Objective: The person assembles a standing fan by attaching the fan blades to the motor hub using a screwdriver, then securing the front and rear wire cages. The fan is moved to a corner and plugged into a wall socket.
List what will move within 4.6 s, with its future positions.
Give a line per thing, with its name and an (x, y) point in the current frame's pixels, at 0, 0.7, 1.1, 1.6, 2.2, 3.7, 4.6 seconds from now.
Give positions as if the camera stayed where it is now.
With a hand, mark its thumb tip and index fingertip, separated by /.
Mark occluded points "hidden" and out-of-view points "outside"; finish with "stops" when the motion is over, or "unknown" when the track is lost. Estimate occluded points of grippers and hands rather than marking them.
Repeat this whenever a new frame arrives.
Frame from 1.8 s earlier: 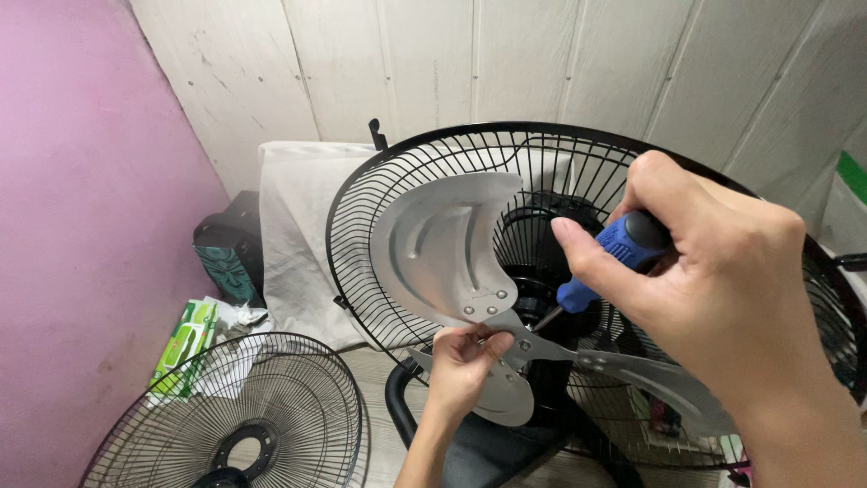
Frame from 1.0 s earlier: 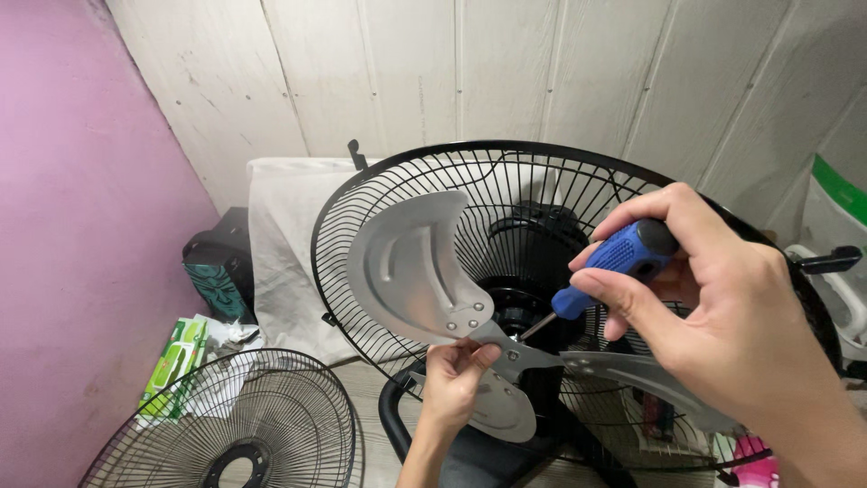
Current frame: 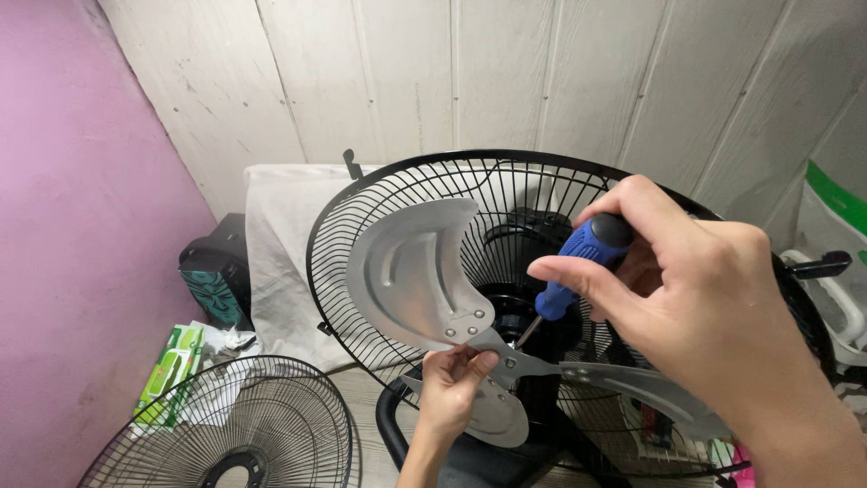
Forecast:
blue-handled screwdriver: (569, 278) (579, 293) (569, 276) (573, 283) (583, 282) (563, 288) (656, 329)
left hand: (493, 357)/(495, 345) (495, 356)/(498, 348) (496, 356)/(497, 342) (494, 355)/(495, 353) (494, 354)/(494, 347) (488, 352)/(487, 356) (489, 362)/(480, 358)
right hand: (543, 266)/(590, 238) (571, 248)/(552, 237) (603, 237)/(556, 204) (578, 262)/(592, 218) (574, 259)/(613, 226) (568, 244)/(607, 232) (737, 269)/(773, 231)

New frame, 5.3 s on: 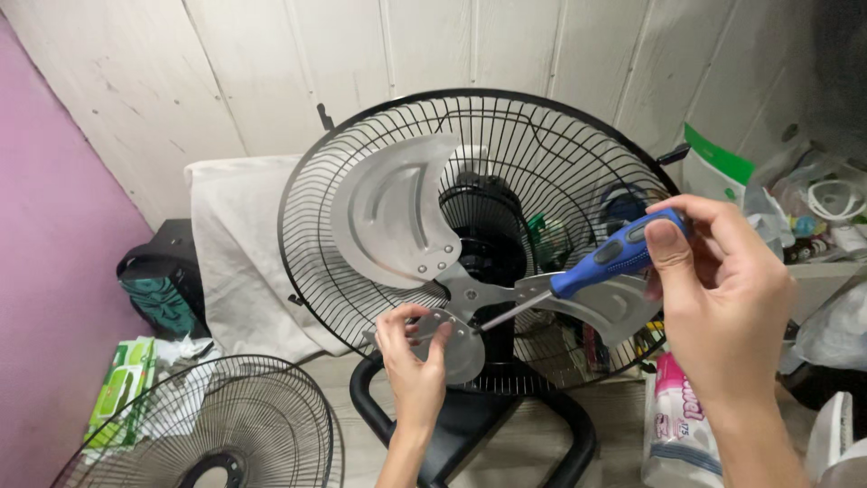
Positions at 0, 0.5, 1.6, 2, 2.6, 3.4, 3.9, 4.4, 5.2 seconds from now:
blue-handled screwdriver: (589, 270) (584, 324) outside (631, 487) (628, 457) (620, 428) (619, 427) (619, 427) hidden
left hand: (447, 324)/(427, 312) (478, 354)/(488, 331) (640, 457)/(637, 446) (635, 454)/(625, 441) (627, 451)/(619, 435) (614, 449)/(614, 433) (563, 429)/(568, 421) (456, 397)/(461, 393) (234, 451)/(235, 447)
right hand: (649, 217)/(655, 211) (667, 329)/(660, 311) outside outside (621, 466)/(637, 458) (629, 464)/(628, 462) (577, 436)/(584, 445) (473, 407)/(472, 403) (295, 425)/(299, 426)

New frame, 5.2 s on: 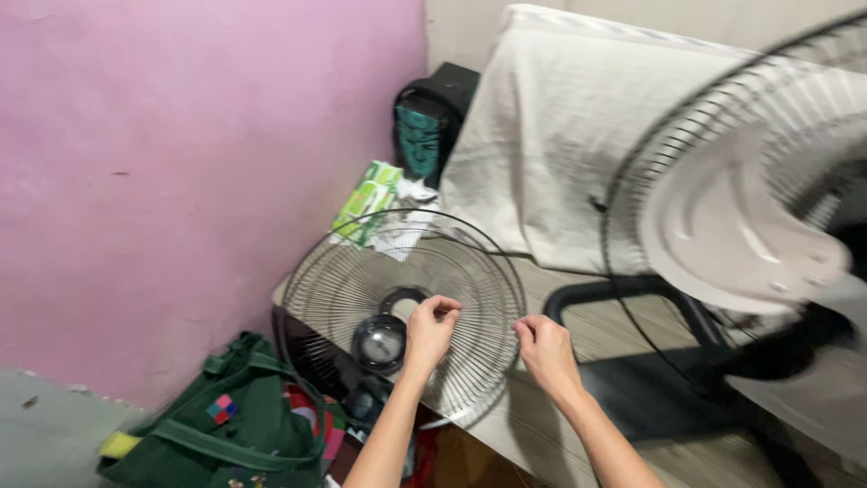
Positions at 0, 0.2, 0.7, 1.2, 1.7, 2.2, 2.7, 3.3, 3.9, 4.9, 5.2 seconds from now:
black wire front fan grille: (401, 314) (401, 314) (415, 307) (411, 303) (419, 307) (404, 301) (398, 280) (389, 300) (378, 265) (367, 175) (393, 170)
round black and silver logo cap: (381, 343) (381, 343) (394, 340) (390, 341) (418, 328) (458, 312) (470, 282) (489, 276) (492, 269) (461, 196) (455, 165)
left hand: (455, 311)/(456, 307) (410, 311)/(410, 304) (345, 321)/(342, 312) (315, 334)/(296, 308) (315, 338)/(308, 335) (286, 316)/(295, 310) (265, 308)/(279, 302) (259, 336)/(275, 329) (248, 295)/(257, 285) (277, 221)/(287, 169) (301, 211)/(312, 166)
right hand: (518, 323)/(517, 325) (480, 315)/(476, 313) (412, 326)/(424, 325) (407, 325)/(418, 329) (431, 304)/(427, 311) (470, 279)/(460, 292) (466, 257)/(470, 270) (489, 249)/(509, 242) (491, 245)/(502, 244) (474, 175)/(457, 162) (510, 103)/(459, 132)

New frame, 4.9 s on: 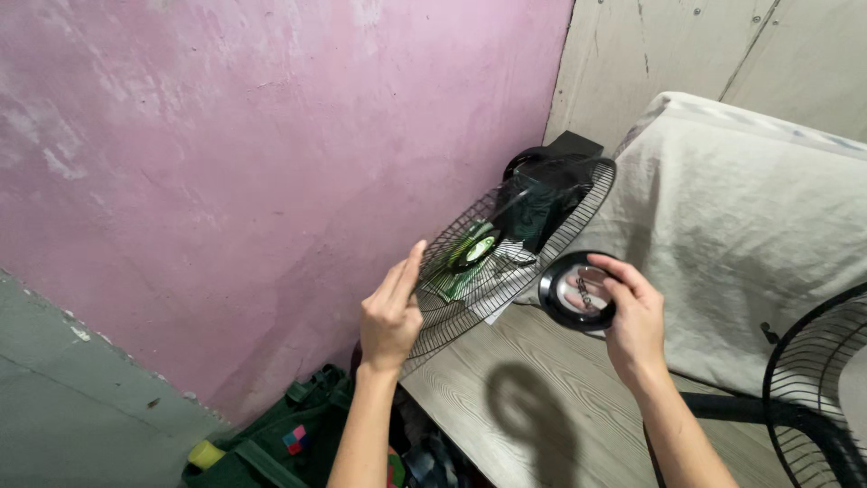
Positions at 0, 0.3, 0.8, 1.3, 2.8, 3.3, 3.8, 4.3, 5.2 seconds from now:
black wire front fan grille: (490, 252) (521, 256) (514, 308) (530, 348) (529, 391) stops
round black and silver logo cap: (583, 290) (595, 266) (588, 337) (618, 443) (564, 394) (544, 376) (540, 355) (534, 364) (533, 371)
left hand: (396, 286)/(422, 241) (427, 285)/(455, 250) (410, 316)/(420, 283) (374, 348)/(381, 352) (511, 365)/(529, 381) (512, 358)/(524, 354) (513, 342)/(518, 334) (535, 391)/(510, 339) (535, 406)/(511, 342)
right hand: (608, 276)/(590, 258) (687, 224)/(609, 235) (621, 307)/(601, 310) (640, 406)/(623, 414) (576, 397)/(567, 362) (544, 410)/(574, 345) (538, 397)/(564, 325) (543, 401)/(552, 340) (548, 413)/(550, 347)

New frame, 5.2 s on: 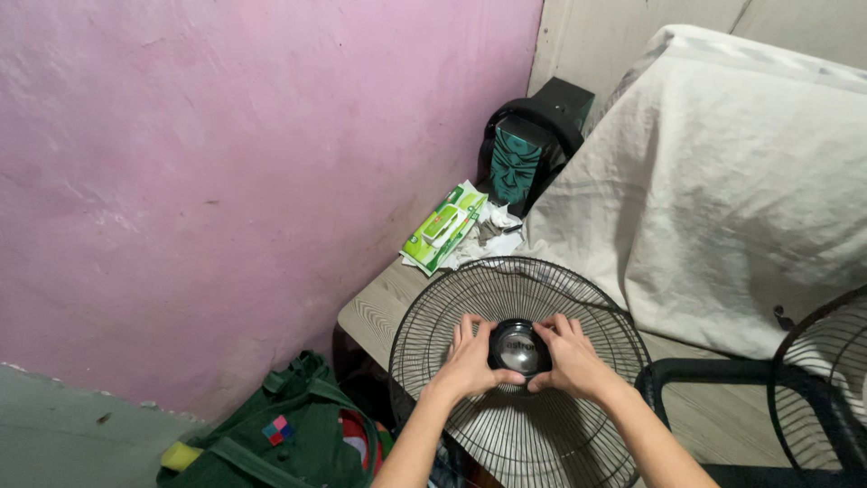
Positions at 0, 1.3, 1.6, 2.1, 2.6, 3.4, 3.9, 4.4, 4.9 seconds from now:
left hand: (521, 388)/(495, 320) (505, 387)/(499, 325) (504, 388)/(499, 327) (501, 387)/(493, 323) (502, 385)/(493, 321) (501, 394)/(495, 322) (501, 398)/(494, 325) (507, 393)/(498, 320) (431, 338)/(414, 313)
right hand: (535, 395)/(537, 324) (518, 393)/(526, 330) (518, 397)/(528, 334) (518, 394)/(523, 328) (515, 393)/(523, 327) (512, 397)/(522, 330) (517, 398)/(526, 333) (518, 398)/(525, 327) (582, 358)/(602, 332)

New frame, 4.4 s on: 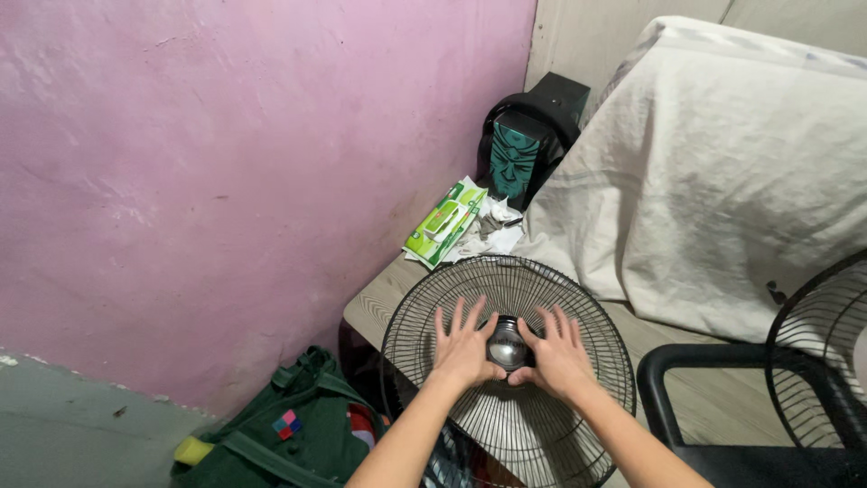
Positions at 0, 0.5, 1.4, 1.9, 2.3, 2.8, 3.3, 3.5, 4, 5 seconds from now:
black wire front fan grille: (508, 363) (502, 365) (507, 351) (513, 342) (469, 346) (665, 412) outside outside outside outside
round black and silver logo cap: (508, 347) (501, 350) (512, 351) (524, 343) (472, 356) (595, 410) outside outside outside outside
left hand: (501, 381)/(492, 311) (426, 330)/(409, 306) (376, 321)/(373, 329) (357, 277)/(370, 300) (290, 287)/(309, 299) (346, 228)/(375, 242) (560, 261)/(574, 282) (624, 275)/(622, 304) (688, 288)/(684, 313) (780, 285)/(769, 279)
right hand: (512, 385)/(517, 317) (574, 347)/(593, 321) (597, 332)/(650, 323) (628, 331)/(685, 327) (636, 330)/(691, 292) outside unknown

